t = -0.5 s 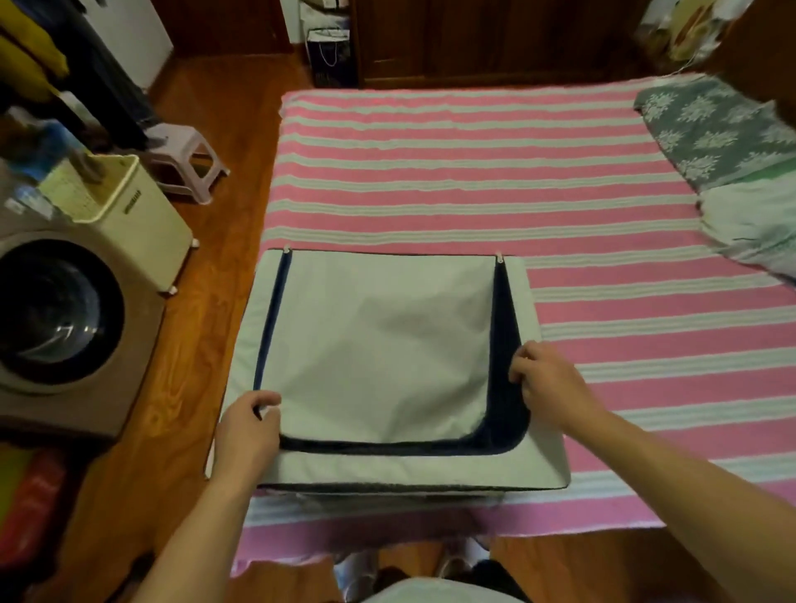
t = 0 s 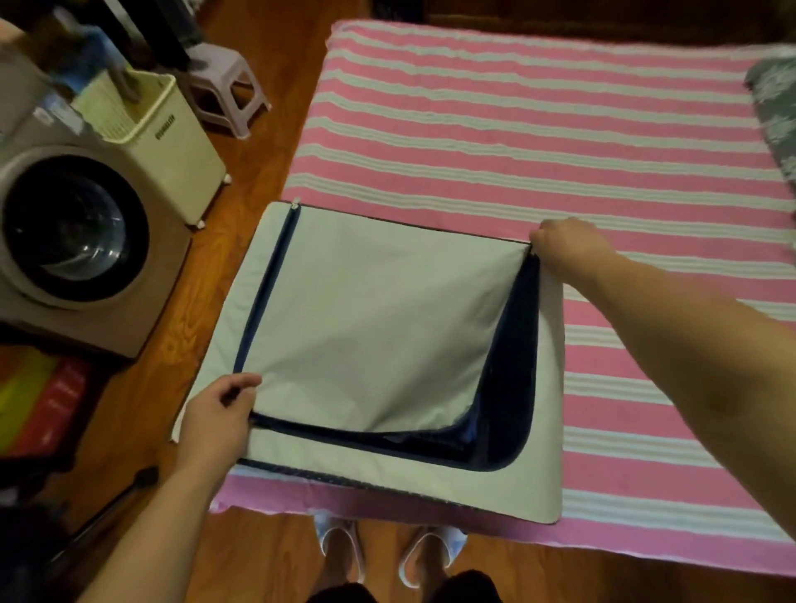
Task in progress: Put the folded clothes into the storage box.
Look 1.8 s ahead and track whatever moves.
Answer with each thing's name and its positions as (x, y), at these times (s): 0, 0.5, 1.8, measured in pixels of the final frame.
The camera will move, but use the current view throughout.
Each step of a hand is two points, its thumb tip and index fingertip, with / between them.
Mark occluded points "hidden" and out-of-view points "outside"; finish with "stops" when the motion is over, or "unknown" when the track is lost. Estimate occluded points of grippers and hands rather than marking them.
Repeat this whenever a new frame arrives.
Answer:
left hand: (247, 387)/(259, 376) (249, 391)/(263, 380) (216, 337)/(236, 342)
right hand: (552, 251)/(551, 250) (543, 414)/(546, 417) (294, 200)/(299, 206)

